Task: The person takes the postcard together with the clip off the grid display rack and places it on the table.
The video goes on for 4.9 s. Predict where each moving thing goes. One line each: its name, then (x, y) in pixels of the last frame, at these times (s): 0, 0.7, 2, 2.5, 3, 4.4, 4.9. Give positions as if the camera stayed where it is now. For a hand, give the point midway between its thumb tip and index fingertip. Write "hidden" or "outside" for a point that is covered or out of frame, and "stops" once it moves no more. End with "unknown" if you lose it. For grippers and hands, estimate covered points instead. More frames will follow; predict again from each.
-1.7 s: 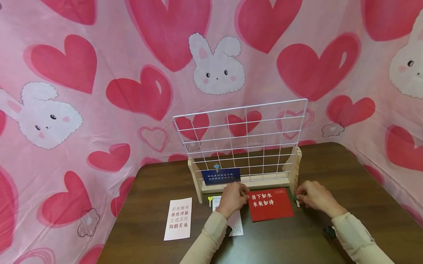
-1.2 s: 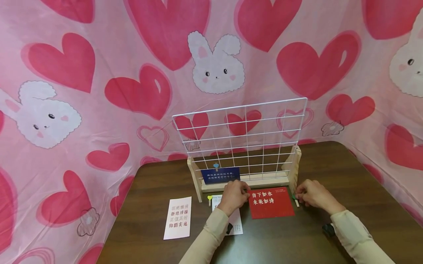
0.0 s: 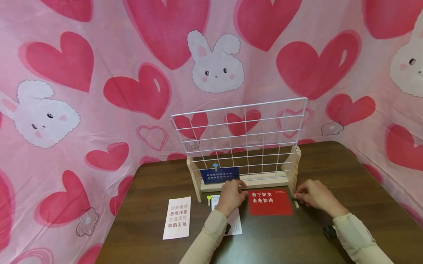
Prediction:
left hand: (248, 192) (230, 187) (208, 177) (206, 176) (205, 176) stops
right hand: (297, 200) (283, 194) (249, 175) (233, 172) (223, 169) (214, 165) (216, 164)

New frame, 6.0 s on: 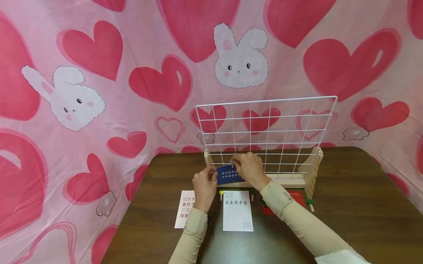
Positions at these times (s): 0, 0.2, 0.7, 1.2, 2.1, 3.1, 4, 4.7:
dark blue postcard: (234, 173) (234, 173) (234, 174) (234, 175) (236, 178) (247, 186) (263, 199) (276, 211)
blue-topped wooden clip: (232, 163) (232, 162) (233, 159) (235, 159) (249, 158) (279, 165) (301, 179) (320, 195)
left hand: (217, 172) (217, 172) (216, 171) (217, 173) (217, 175) (228, 180) (243, 187) (256, 200)
right hand: (232, 161) (232, 161) (233, 158) (235, 157) (251, 157) (282, 164) (305, 179) (323, 196)

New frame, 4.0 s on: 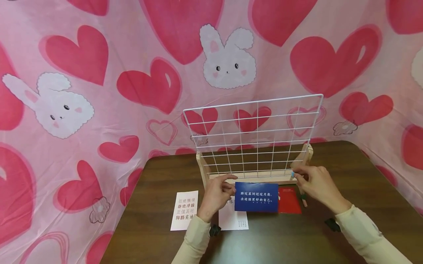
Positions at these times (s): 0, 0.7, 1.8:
dark blue postcard: (256, 197) (269, 209) (283, 227)
blue-topped wooden clip: (292, 176) (312, 191) (311, 197)
left hand: (236, 186) (250, 199) (259, 216)
right hand: (296, 175) (314, 191) (313, 198)

